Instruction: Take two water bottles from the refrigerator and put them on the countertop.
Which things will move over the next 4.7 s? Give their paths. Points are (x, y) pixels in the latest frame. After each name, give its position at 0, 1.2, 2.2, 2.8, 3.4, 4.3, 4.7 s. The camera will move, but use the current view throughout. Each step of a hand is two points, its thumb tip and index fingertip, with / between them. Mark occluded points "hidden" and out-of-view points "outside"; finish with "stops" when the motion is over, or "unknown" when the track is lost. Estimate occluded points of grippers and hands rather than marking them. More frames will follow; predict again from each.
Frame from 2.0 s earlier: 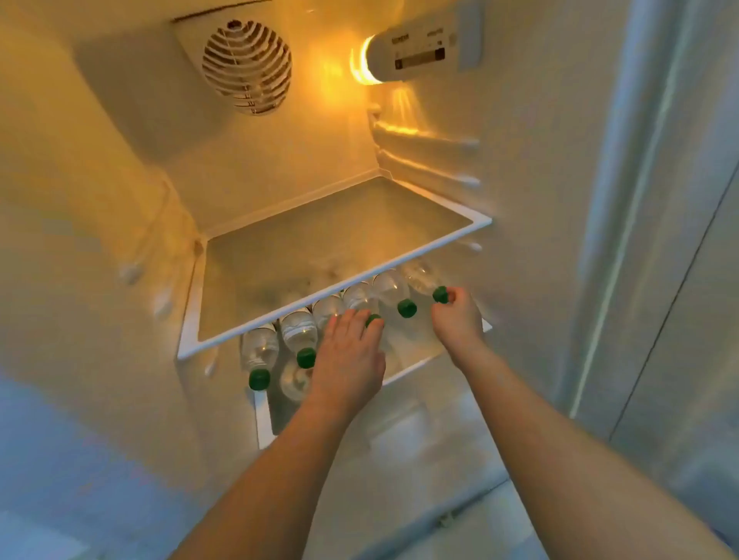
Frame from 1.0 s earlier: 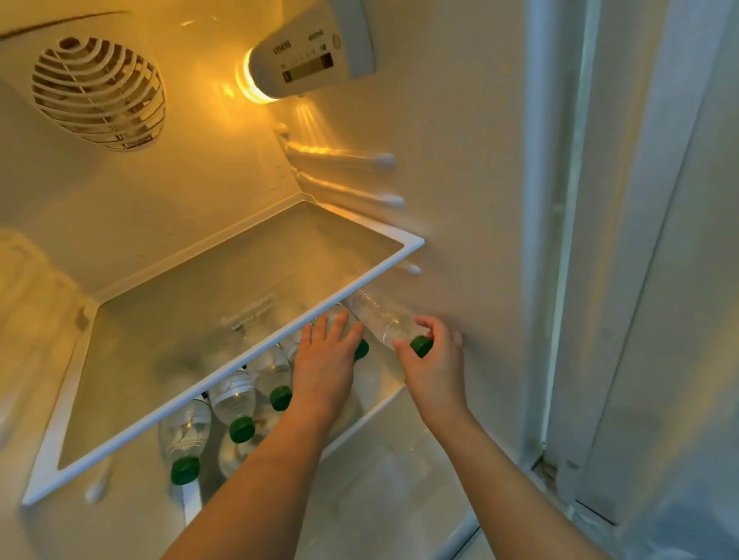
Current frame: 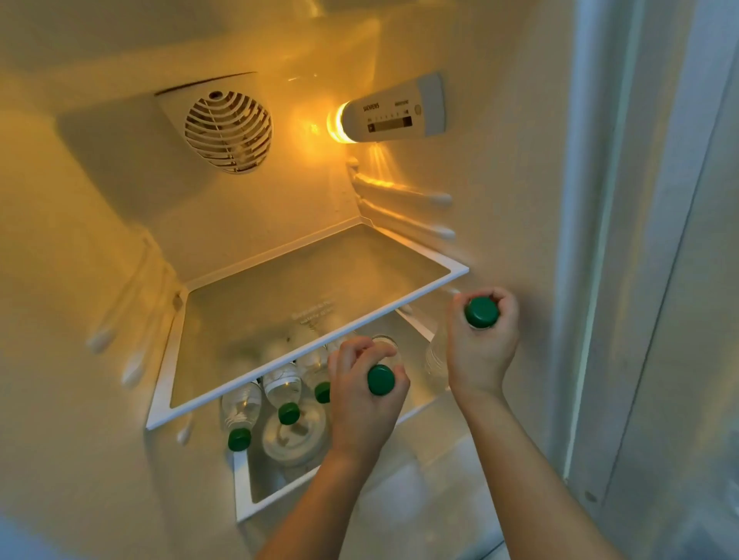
unlabeled clear water bottle with green cap: (448, 346) outside hidden hidden hidden hidden hidden
right hand: (458, 294)/(475, 296) outside unknown

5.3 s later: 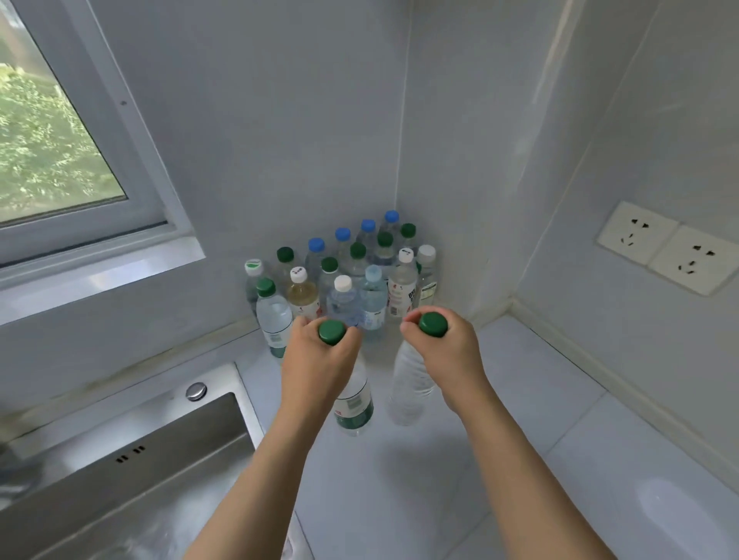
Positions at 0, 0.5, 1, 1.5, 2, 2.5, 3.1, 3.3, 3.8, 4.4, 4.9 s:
unlabeled clear water bottle with green cap: (413, 375) (322, 327) (301, 322) (300, 318) (304, 315) (309, 322) (326, 339) (326, 339) hidden hidden hidden
green-capped water bottle with green-white label: (350, 388) (283, 341) (272, 337) (275, 336) (282, 331) (282, 340) (294, 357) (294, 357) hidden hidden hidden
left hand: (355, 324)/(350, 342) (292, 314)/(289, 316) (279, 316)/(270, 326) (289, 328)/(280, 326) (299, 321)/(277, 323) (297, 328)/(276, 319) (426, 320)/(415, 286) (507, 327)/(501, 287) outside unknown
right hand: (404, 326)/(404, 323) (319, 304)/(319, 295) (300, 305)/(309, 295) (305, 310)/(319, 304) (302, 306)/(313, 299) (305, 316)/(314, 289) (476, 351)/(482, 314) (559, 367)/(573, 321) outside unknown

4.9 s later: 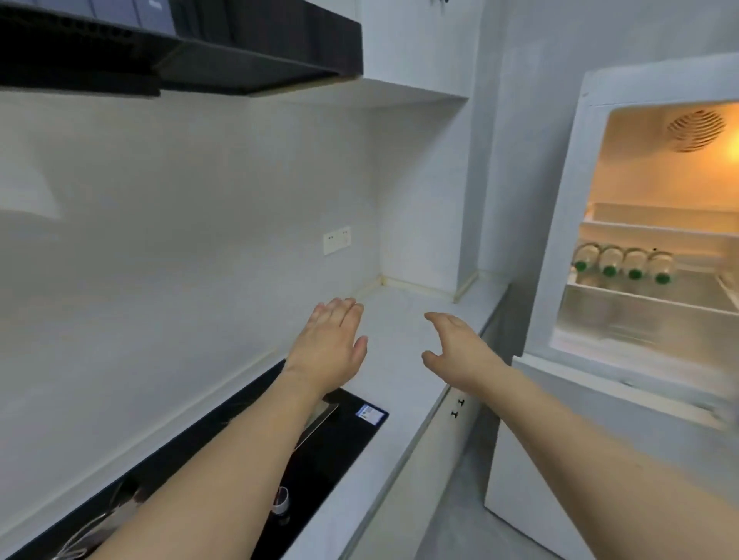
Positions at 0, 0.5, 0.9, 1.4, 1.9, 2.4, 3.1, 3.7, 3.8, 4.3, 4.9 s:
green-capped water bottle with green-white label: (661, 267) (661, 267) (661, 267) (661, 267) (661, 267) (664, 269) (694, 252) (694, 254) (695, 253) (701, 256) (667, 260)
green-capped water bottle with green-white label: (635, 263) (635, 263) (635, 263) (635, 263) (635, 263) (639, 266) (640, 266) (651, 244) (656, 242) (658, 254) (618, 262)
left hand: (363, 331)/(359, 297) (473, 302)/(472, 278) (510, 261)/(512, 242) (608, 261)/(615, 252) (636, 262)/(635, 269) (637, 273)/(635, 284) (647, 275)/(636, 286) (663, 240)/(654, 238) (666, 239)/(656, 234) (665, 244)/(669, 241) (628, 238)/(621, 247)
right hand: (426, 349)/(428, 310) (525, 322)/(531, 294) (542, 282)/(552, 260) (637, 287)/(656, 273) (673, 276)/(690, 273) (655, 276)/(675, 268) (700, 256)/(710, 252) (704, 239)/(715, 243) (709, 239)/(713, 243) (732, 238)/(727, 243) (680, 232)/(681, 240)

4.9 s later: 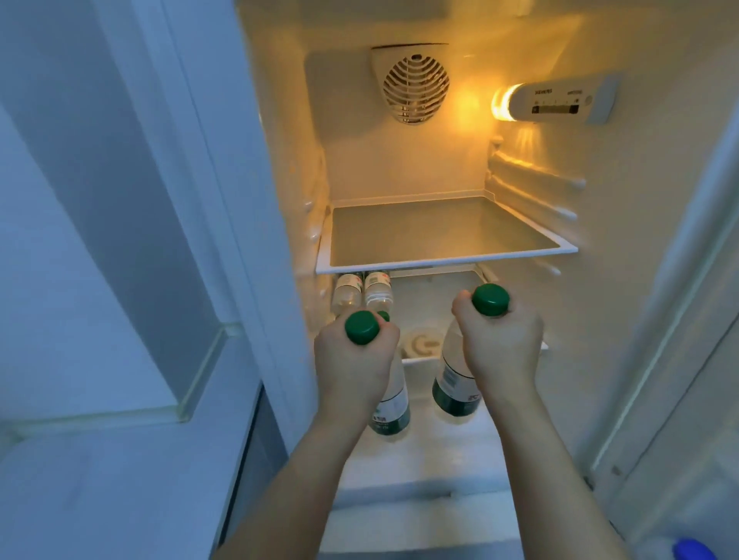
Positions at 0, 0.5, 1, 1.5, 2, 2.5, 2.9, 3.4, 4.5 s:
green-capped water bottle with green-white label: (464, 364) outside hidden hidden hidden hidden hidden hidden hidden
green-capped water bottle with green-white label: (386, 384) outside hidden hidden hidden hidden hidden hidden hidden
left hand: (386, 320)/(380, 342) outside unknown
right hand: (464, 293)/(472, 313) (205, 463)/(224, 495) unknown

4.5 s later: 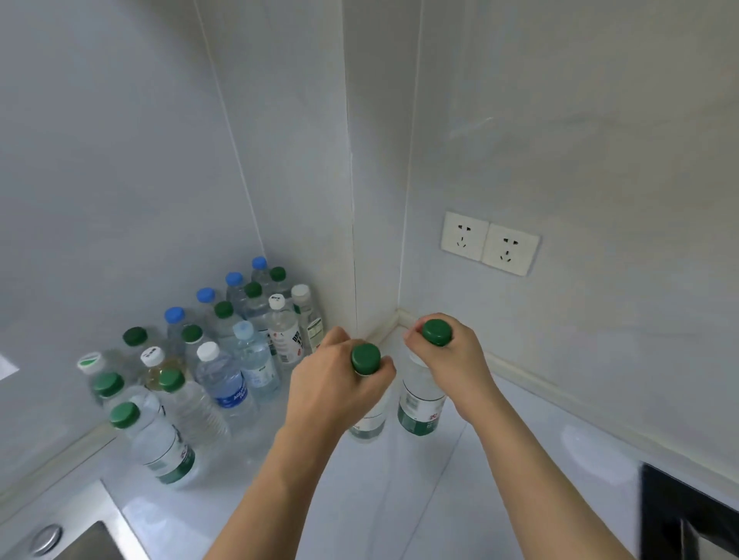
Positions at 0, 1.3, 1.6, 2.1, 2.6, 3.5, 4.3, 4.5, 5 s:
green-capped water bottle with green-white label: (424, 387) (330, 332) (326, 328) (325, 328) (322, 328) hidden hidden hidden hidden
green-capped water bottle with green-white label: (368, 398) (306, 350) (304, 342) (302, 339) (300, 348) hidden hidden hidden hidden
left hand: (385, 356)/(363, 379) (327, 365)/(303, 361) (323, 356)/(303, 353) (325, 356)/(305, 351) (326, 388)/(313, 394) outside unknown
right hand: (405, 331)/(411, 338) (317, 288)/(320, 309) (308, 284)/(312, 311) (311, 277)/(316, 307) (374, 364)/(394, 350) outside unknown

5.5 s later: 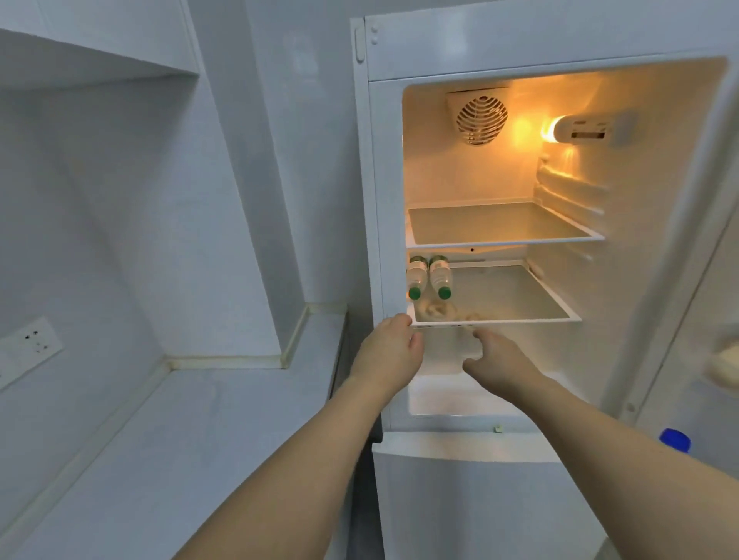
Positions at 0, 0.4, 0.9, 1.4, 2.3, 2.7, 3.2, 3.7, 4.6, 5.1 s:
green-capped water bottle with green-white label: (441, 277) (441, 277) (441, 277) (445, 281) (493, 268) (512, 275) (512, 277) (485, 304) (238, 443) outside
green-capped water bottle with green-white label: (417, 277) (417, 277) (417, 277) (420, 283) (440, 272) (459, 279) (459, 281) (429, 321) (147, 547) hidden
left hand: (416, 329)/(411, 326) (439, 291)/(441, 297) (427, 289)/(424, 295) (423, 286)/(420, 301) (448, 266)/(437, 270) (463, 248)/(446, 250) (455, 248)/(458, 256) (427, 276)/(423, 285) (127, 471)/(124, 491) unknown
right hand: (470, 360)/(473, 332) (482, 291)/(484, 296) (457, 281)/(459, 289) (441, 283)/(444, 295) (514, 262)/(514, 269) (532, 240)/(539, 248) (526, 238)/(528, 248) (482, 258)/(491, 270) (199, 383)/(225, 395) outside

